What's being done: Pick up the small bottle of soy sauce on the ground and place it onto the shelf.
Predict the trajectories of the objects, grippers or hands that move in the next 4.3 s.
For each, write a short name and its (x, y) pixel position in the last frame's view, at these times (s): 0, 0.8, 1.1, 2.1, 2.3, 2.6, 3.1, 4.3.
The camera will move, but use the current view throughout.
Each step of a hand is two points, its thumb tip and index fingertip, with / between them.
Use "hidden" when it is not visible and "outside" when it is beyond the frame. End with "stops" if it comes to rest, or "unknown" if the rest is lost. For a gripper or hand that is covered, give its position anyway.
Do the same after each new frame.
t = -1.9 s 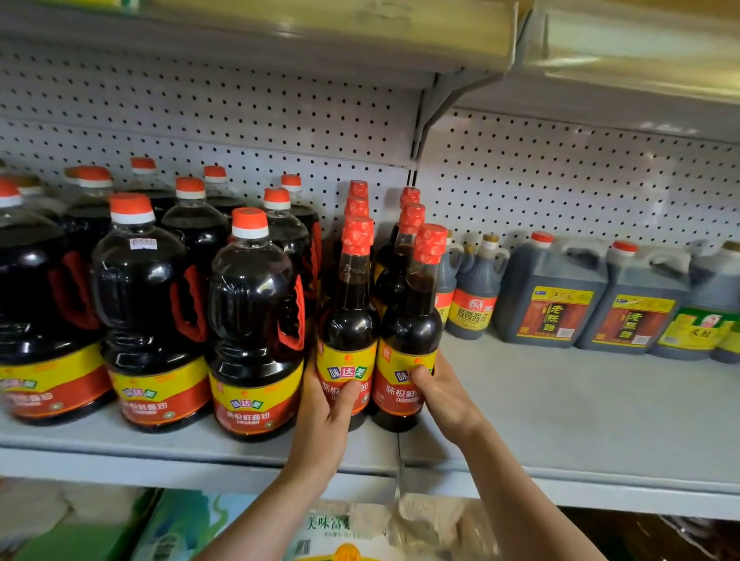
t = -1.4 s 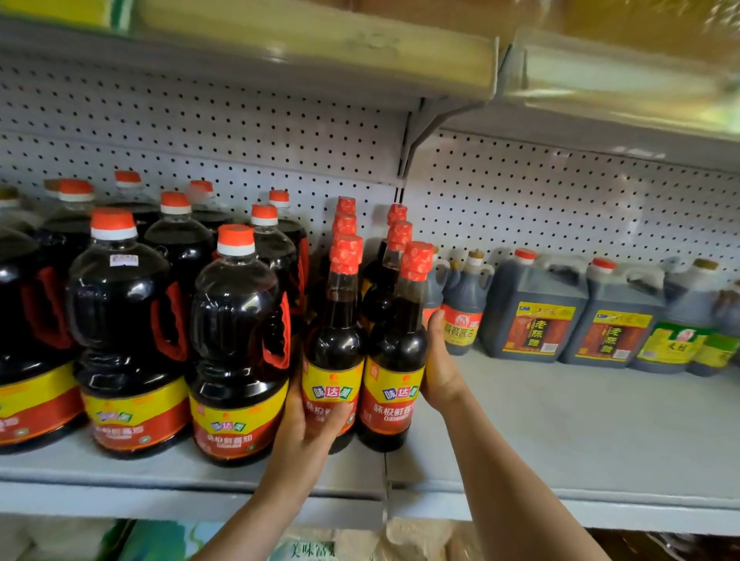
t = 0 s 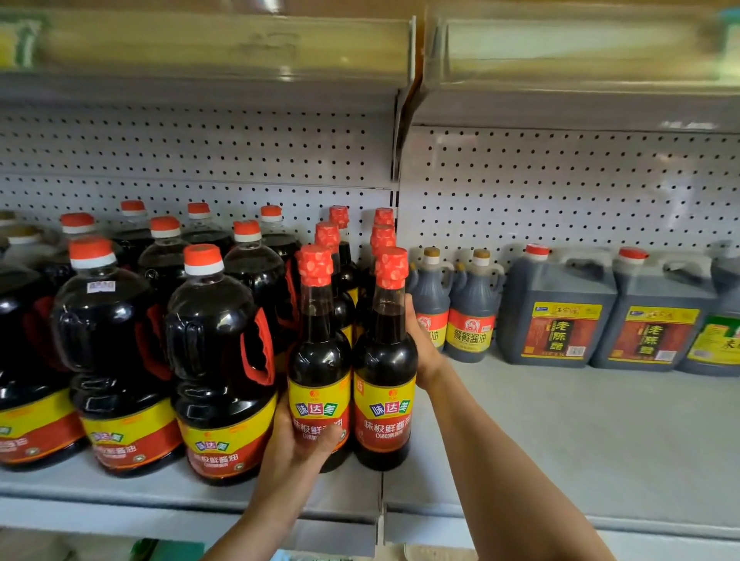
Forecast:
tall red-capped soy sauce bottle: (319, 376) (317, 374) (318, 375) (319, 375) (321, 374) (319, 373) (321, 370) (327, 334)
tall red-capped soy sauce bottle: (386, 370) (386, 370) (386, 370) (384, 375) (384, 374) (385, 372) (384, 369) (380, 331)
left hand: (345, 430)/(307, 375) (336, 431)/(301, 372) (339, 430)/(304, 370) (328, 442)/(294, 401) (325, 434)/(296, 403) (322, 432)/(299, 408) (331, 432)/(295, 422) (334, 384)/(309, 370)
right hand: (401, 292)/(376, 297) (383, 323)/(376, 333) (394, 317)/(378, 305) (370, 434)/(390, 393) (372, 440)/(391, 395) (374, 438)/(392, 396) (377, 437)/(397, 398) (374, 387)/(392, 358)

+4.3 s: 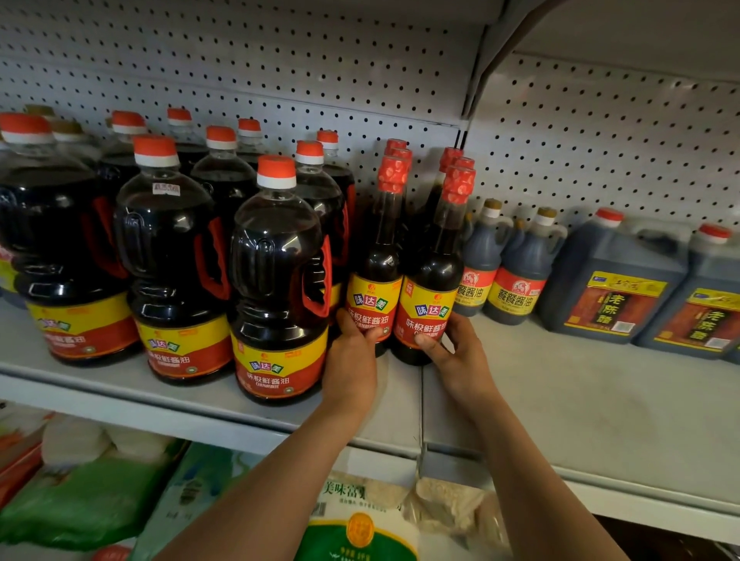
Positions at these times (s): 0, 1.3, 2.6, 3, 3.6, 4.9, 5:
left hand: (380, 326)/(353, 310) (381, 326)/(351, 313) outside outside outside outside outside
right hand: (419, 335)/(436, 309) (421, 336)/(446, 309) outside outside outside outside outside

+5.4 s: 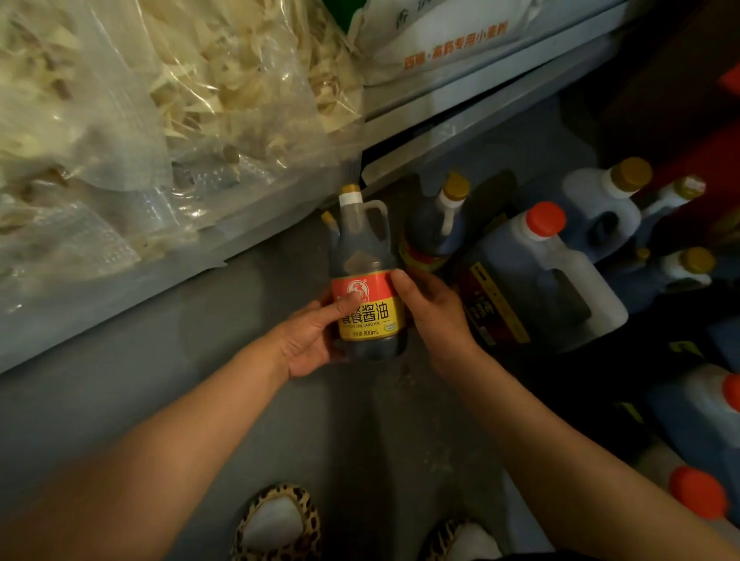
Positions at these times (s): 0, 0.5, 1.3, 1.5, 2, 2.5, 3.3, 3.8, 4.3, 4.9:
small gold-capped soy sauce bottle with spout: (364, 283) (319, 299) (301, 303) (298, 304) (324, 312) (272, 293) hidden hidden hidden hidden
small gold-capped soy sauce bottle with spout: (434, 229) (434, 229) (415, 208) (408, 235) (402, 288) (619, 254) hidden hidden hidden hidden
left hand: (372, 304)/(370, 291) (319, 323)/(330, 305) (301, 326)/(310, 306) (296, 327)/(308, 310) (325, 329)/(332, 326) unknown
right hand: (390, 275)/(399, 267) (391, 257)/(465, 238) (372, 230)/(433, 213) (371, 252)/(416, 234) (391, 291)/(410, 285) (608, 265)/(562, 287) unknown

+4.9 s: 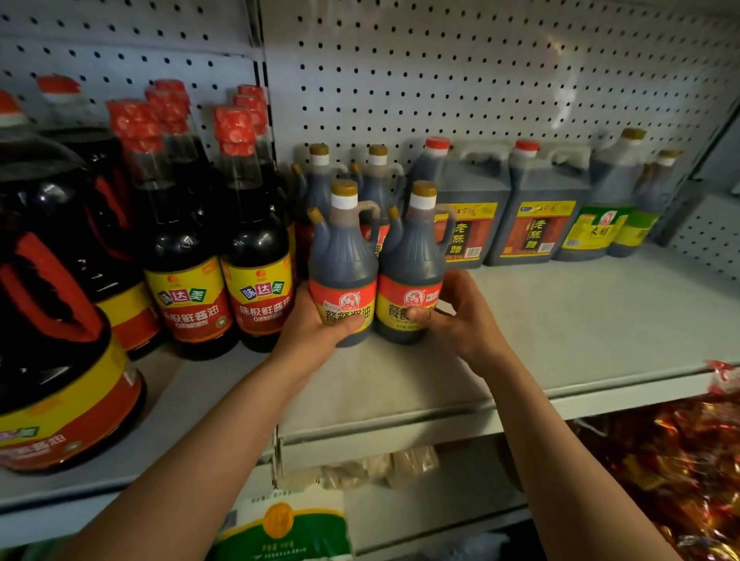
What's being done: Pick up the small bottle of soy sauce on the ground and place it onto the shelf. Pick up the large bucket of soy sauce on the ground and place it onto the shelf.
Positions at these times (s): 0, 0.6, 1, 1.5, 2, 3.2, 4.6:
small gold-capped soy sauce bottle with spout: (343, 272) (341, 257) (347, 261) (344, 258) (342, 252) (332, 247) (332, 247)
small gold-capped soy sauce bottle with spout: (410, 272) (405, 260) (404, 262) (397, 254) (391, 245) (389, 232) (389, 232)
left hand: (365, 320)/(334, 276) (373, 293)/(306, 247) (380, 253)/(324, 151) (365, 256)/(329, 147) (361, 246)/(334, 155) outside/(385, 533) outside
right hand: (410, 312)/(429, 279) (403, 298)/(424, 253) (392, 276)/(445, 183) (393, 268)/(422, 190) (386, 259)/(414, 184) outside outside

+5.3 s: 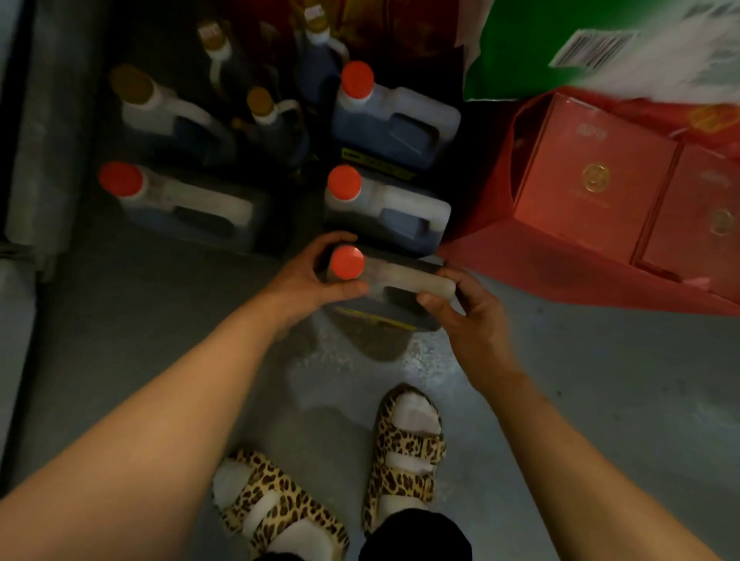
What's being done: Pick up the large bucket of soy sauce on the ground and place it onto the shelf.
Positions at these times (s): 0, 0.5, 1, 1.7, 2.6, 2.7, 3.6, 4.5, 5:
large red-capped rectangular jug: (384, 291) (341, 424) hidden hidden hidden hidden hidden hidden hidden
left hand: (361, 293)/(354, 242) (290, 392)/(281, 327) unknown
right hand: (415, 298)/(422, 282) (384, 371)/(398, 320) unknown

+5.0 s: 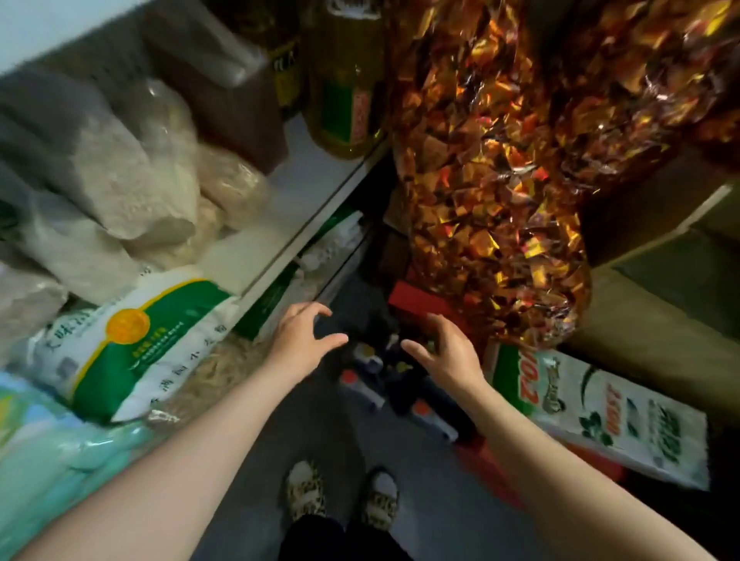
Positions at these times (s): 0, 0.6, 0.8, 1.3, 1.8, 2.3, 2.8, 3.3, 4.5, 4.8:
large red-capped rectangular jug: (362, 390) (362, 390) (367, 391) (364, 390) (363, 395) (365, 286) hidden outside outside outside
left hand: (345, 339)/(329, 319) (355, 394)/(342, 369) (353, 396)/(347, 364) (357, 392)/(348, 370) (363, 389)/(346, 364) (375, 206)/(331, 188) unknown
right hand: (403, 341)/(428, 315) (376, 404)/(381, 396) (368, 402)/(373, 395) (372, 394)/(379, 385) (380, 385)/(386, 379) (426, 192)/(436, 193) unknown

